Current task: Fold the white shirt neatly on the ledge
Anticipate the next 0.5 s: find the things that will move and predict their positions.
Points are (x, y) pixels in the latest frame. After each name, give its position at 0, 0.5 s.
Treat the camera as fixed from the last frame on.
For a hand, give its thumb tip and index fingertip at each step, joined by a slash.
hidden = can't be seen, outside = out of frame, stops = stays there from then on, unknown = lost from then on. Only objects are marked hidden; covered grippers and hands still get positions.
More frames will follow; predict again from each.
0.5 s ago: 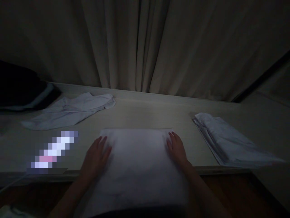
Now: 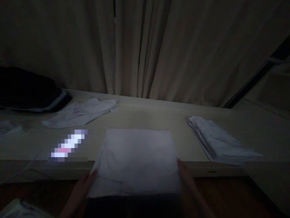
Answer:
left hand: (95, 172)/(96, 175) (90, 176)/(94, 176)
right hand: (178, 160)/(176, 162) (169, 146)/(169, 143)

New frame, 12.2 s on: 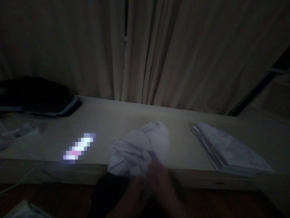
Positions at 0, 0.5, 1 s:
white long-sleeved collared shirt: (139, 150) (141, 162) (151, 167)
left hand: (147, 200)/(152, 185) (118, 170)/(118, 160) unknown
right hand: (151, 174)/(149, 166) (156, 159)/(154, 161) (201, 152)/(200, 150)

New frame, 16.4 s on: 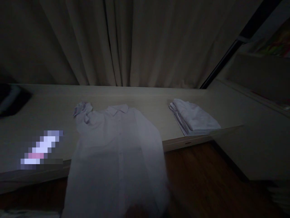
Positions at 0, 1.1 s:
white long-sleeved collared shirt: (119, 160) (117, 168)
left hand: (131, 202)/(130, 196) outside
right hand: (166, 179)/(164, 179) (174, 188)/(173, 184)

